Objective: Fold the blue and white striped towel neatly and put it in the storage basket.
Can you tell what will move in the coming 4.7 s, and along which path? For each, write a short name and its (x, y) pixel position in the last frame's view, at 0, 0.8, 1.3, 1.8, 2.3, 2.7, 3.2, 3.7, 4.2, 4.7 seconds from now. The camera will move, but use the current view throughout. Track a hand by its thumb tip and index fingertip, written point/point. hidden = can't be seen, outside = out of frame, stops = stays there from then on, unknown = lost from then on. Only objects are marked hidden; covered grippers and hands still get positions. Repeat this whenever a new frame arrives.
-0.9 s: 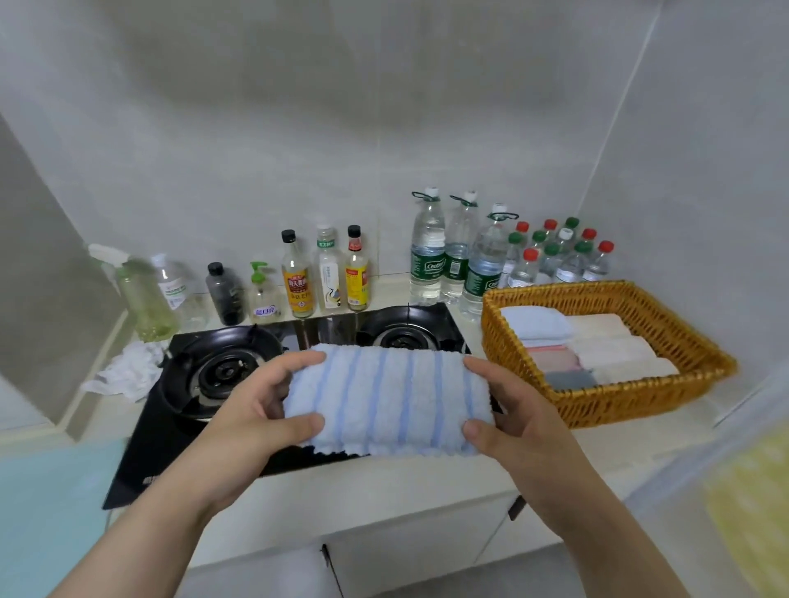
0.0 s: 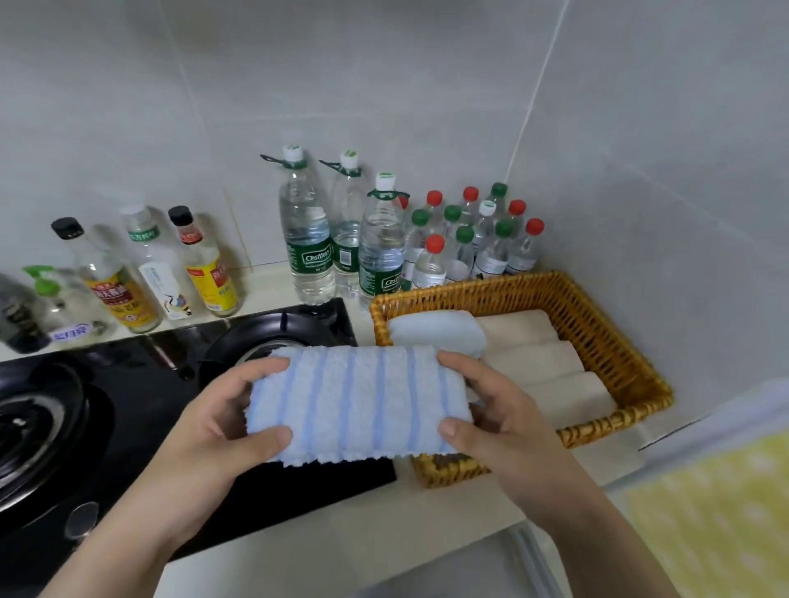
blue and white striped towel: (359, 403) (475, 329) (534, 308) (524, 315) (517, 319) (523, 315) (518, 316) (513, 321) stops
left hand: (300, 441)/(294, 377) (440, 362)/(426, 316) (503, 327)/(497, 295) (500, 336)/(494, 305) (496, 339)/(482, 314) (508, 326)/(492, 304) (508, 319)/(484, 317) (511, 332)/(471, 323) (508, 333)/(470, 325) (516, 328)/(475, 320)
right hand: (439, 423)/(440, 360) (532, 334)/(525, 292) (577, 314)/(566, 279) (562, 317)/(549, 291) (552, 318)/(538, 296) (553, 315)/(539, 289) (536, 307)/(532, 300) (526, 318)/(538, 292) (540, 309)/(537, 296) (524, 319)/(534, 294)

